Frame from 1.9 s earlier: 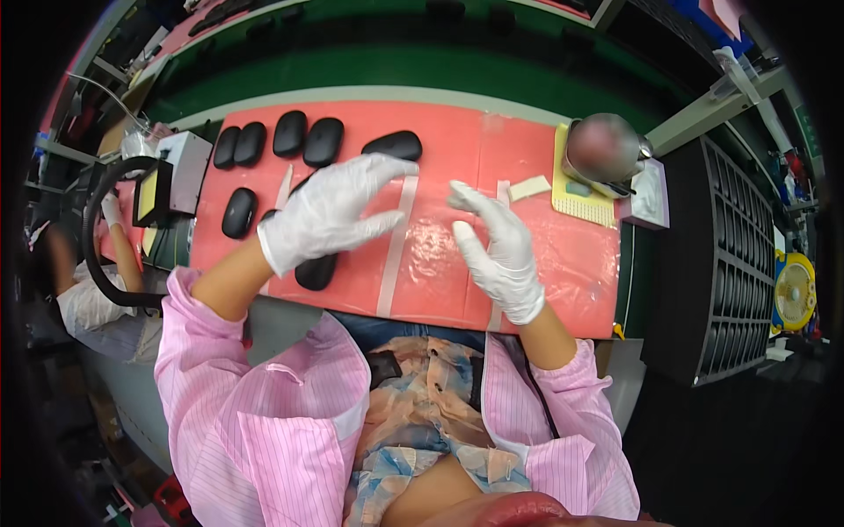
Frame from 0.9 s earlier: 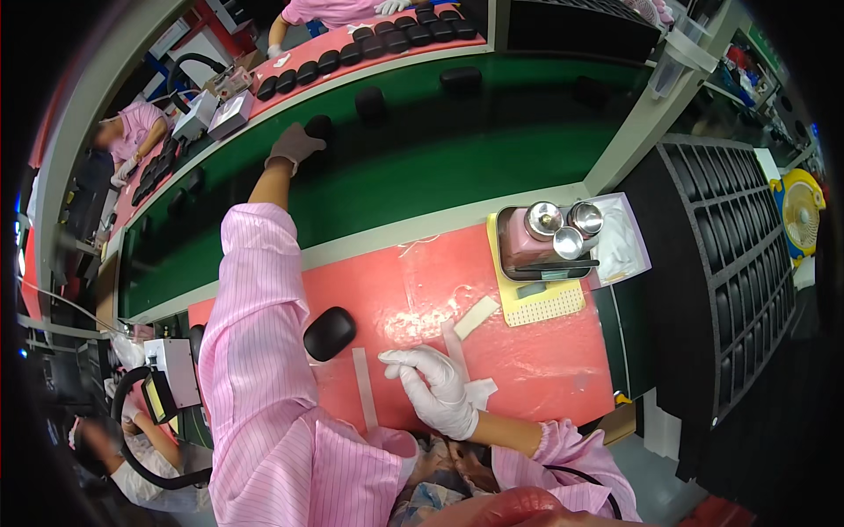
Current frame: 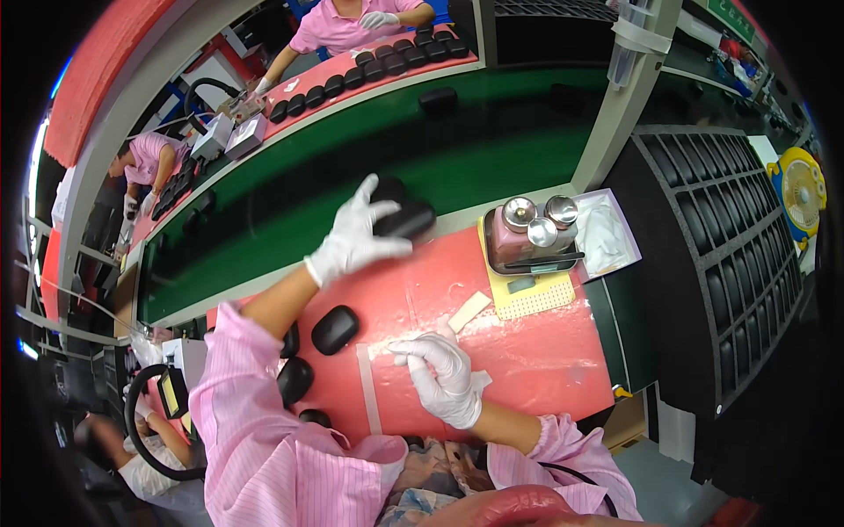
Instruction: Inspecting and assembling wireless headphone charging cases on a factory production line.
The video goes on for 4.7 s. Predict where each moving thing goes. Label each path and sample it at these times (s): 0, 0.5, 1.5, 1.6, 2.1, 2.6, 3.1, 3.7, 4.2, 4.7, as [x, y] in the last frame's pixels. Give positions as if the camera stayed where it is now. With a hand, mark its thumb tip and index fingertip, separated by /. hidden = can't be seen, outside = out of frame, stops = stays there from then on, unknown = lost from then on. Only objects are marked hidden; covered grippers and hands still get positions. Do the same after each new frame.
black earbud charging case: [438, 100] [438, 100] [410, 108] [410, 127] [354, 362] [350, 381] [361, 374] [359, 361] [346, 399] [370, 396]
black earbud charging case: [386, 195] [387, 287] stops
black earbud charging case: [406, 221] [392, 342] stops
left hand: [404, 251]/[393, 207] [378, 360]/[402, 315] [413, 122]/[397, 94] [416, 143]/[399, 112] [333, 340]/[361, 307] [375, 395]/[355, 330] [395, 392]/[361, 333] [387, 385]/[372, 342] [362, 397]/[350, 336] [375, 388]/[365, 334]
right hand: [412, 355]/[393, 346] [458, 316]/[439, 305] [453, 335]/[439, 325] [452, 332]/[437, 321] [385, 368]/[383, 317] [400, 387]/[382, 326] [394, 389]/[375, 339] [404, 375]/[390, 368] [564, 345]/[559, 343] [588, 373]/[588, 363]

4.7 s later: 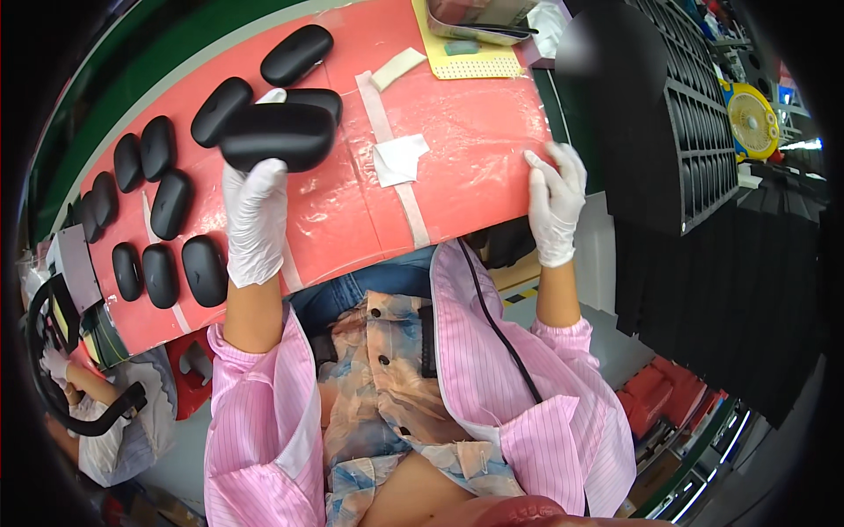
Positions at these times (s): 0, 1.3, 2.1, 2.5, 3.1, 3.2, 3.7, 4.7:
black earbud charging case: [277, 136] [337, 194] [336, 203] [334, 205] [354, 193] [360, 191] [364, 223] [267, 358]
small white cleaning wipe: [400, 159] [400, 159] [400, 159] [400, 159] [400, 159] [400, 159] [400, 159] [371, 160]
left hand: [278, 160]/[262, 102] [360, 224]/[325, 165] [356, 241]/[329, 170] [350, 239]/[322, 170] [361, 252]/[342, 167] [363, 250]/[345, 164] [305, 253]/[335, 170] [220, 386]/[276, 299]
right hand: [538, 167]/[537, 154] [358, 218]/[345, 167] [353, 235]/[334, 171] [347, 244]/[332, 176] [406, 169]/[355, 147] [415, 162]/[367, 149] [403, 192]/[382, 171] [400, 155]/[379, 146]

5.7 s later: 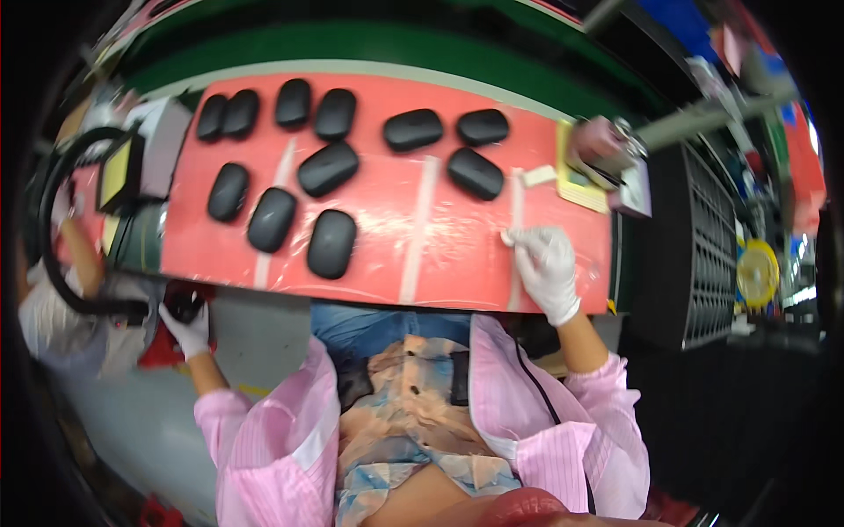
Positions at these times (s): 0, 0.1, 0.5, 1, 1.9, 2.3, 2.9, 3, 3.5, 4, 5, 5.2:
black earbud charging case: [183, 303] [202, 318] [269, 302] [431, 241] [434, 259] [446, 270] [452, 276] [452, 278] [443, 279] [436, 279] [463, 282] [453, 287]
small white cleaning wipe: [509, 237] [591, 180] [572, 181] [538, 181] [461, 276] [488, 278] [464, 292] [489, 263] [496, 271] [440, 310] [471, 223] [481, 272]
left hand: [161, 303]/[180, 292] [174, 304]/[204, 296] [205, 330]/[260, 245] [357, 208]/[455, 167] [365, 222]/[442, 186] [405, 229]/[471, 206] [398, 246]/[470, 206] [412, 253]/[472, 213] [428, 261]/[461, 219] [410, 218]/[447, 222] [415, 224]/[473, 229] [409, 230]/[469, 242]
right hand: [532, 242]/[525, 230] [597, 200]/[594, 187] [628, 139]/[622, 130] [564, 199]/[550, 177] [500, 263]/[475, 258] [505, 267]/[484, 264] [498, 282]/[476, 276] [507, 270]/[488, 259] [508, 275]/[494, 273] [473, 293]/[451, 290] [508, 226]/[494, 218] [508, 255]/[487, 253]

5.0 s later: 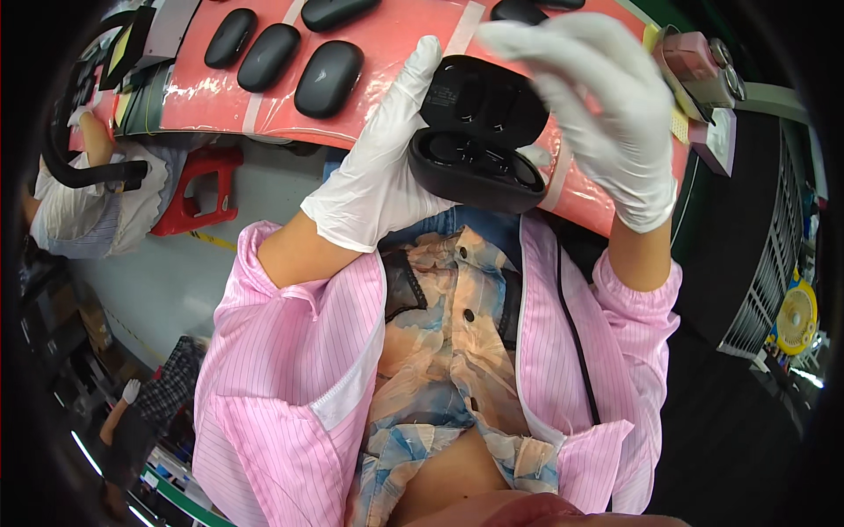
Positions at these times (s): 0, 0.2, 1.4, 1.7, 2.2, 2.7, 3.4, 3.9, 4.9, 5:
black earbud charging case: [480, 137] [467, 143] [478, 135] [488, 118] [477, 121] [478, 136] [455, 101] [456, 123] [438, 115] [436, 108]
small white cleaning wipe: [491, 37] [509, 126] [525, 94] [532, 95] [516, 86] [496, 101] [469, 124] [494, 21] [451, 144] [440, 194]
left hand: [416, 45]/[507, 74] [411, 55]/[500, 93] [468, 100]/[508, 110] [489, 144]/[486, 50] [486, 139]/[474, 34] [492, 155]/[475, 54] [406, 58]/[464, 62] [418, 46]/[478, 68] [402, 44]/[522, 51] [395, 32]/[521, 42]
right hand: [553, 68]/[530, 43] [552, 123]/[523, 110] [542, 120]/[534, 89] [557, 117]/[537, 96] [510, 128]/[499, 98] [514, 132]/[500, 95] [507, 145]/[465, 120] [530, 75]/[498, 38] [496, 167]/[457, 138] [487, 204]/[451, 181]

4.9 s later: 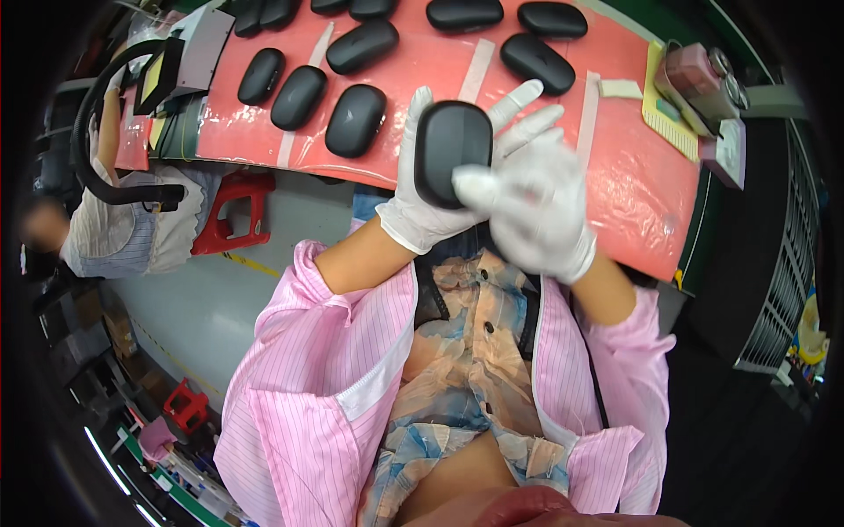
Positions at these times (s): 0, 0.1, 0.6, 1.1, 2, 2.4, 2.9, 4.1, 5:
black earbud charging case: [454, 154] [452, 148] [520, 155] [685, 187] [688, 176] stops
black earbud charging case: hidden hidden outside outside outside [535, 136] [553, 156] [351, 245] [227, 182]
small white cleaning wipe: [466, 183] [458, 230] [509, 185] [552, 147] [552, 147] hidden hidden [533, 139] [556, 146]
left hand: [416, 90]/[527, 88] [408, 80]/[525, 79] [539, 163]/[531, 112] outside outside [544, 158]/[538, 81] [544, 205]/[544, 144] [265, 225]/[396, 201] [197, 192]/[206, 183]
right hand: [508, 203]/[469, 179] [502, 237]/[466, 219] [513, 191]/[554, 129] [693, 192]/[703, 180] [698, 194]/[727, 184] [559, 182]/[584, 120] [602, 192]/[623, 143] [543, 145]/[547, 116] [564, 158]/[553, 138]

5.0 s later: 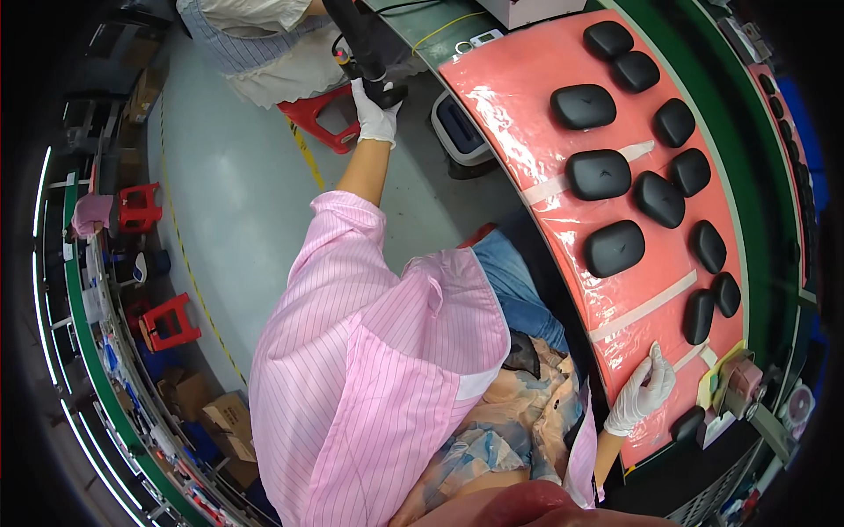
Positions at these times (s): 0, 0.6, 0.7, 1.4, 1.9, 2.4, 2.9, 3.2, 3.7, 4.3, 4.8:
black earbud charging case: [384, 91] [557, 250] [591, 280] [630, 339] [630, 347] [639, 346] [637, 358] [637, 344] [635, 358] [648, 371] [650, 367]
small white cleaning wipe: [654, 350] [647, 317] [616, 307] [677, 349] [630, 343] [668, 368] [697, 366] [650, 350] [664, 347] [661, 373] [662, 387]
left hand: [363, 76]/[374, 76] [544, 237]/[608, 214] [604, 263]/[648, 258] [675, 322]/[672, 320] [672, 314]/[663, 332] [671, 293]/[670, 332] [663, 306]/[661, 345] [646, 317]/[649, 333] [645, 338]/[648, 337] [636, 374]/[689, 346] [637, 378]/[676, 338]
right hand: [650, 360]/[658, 346] [644, 336]/[650, 322] [627, 336]/[628, 322] [662, 363]/[667, 357] [631, 368]/[630, 351] [664, 380]/[672, 367] [674, 383]/[684, 370] [641, 374]/[655, 359] [657, 362]/[666, 344] [643, 372]/[654, 352] [651, 400]/[665, 388]

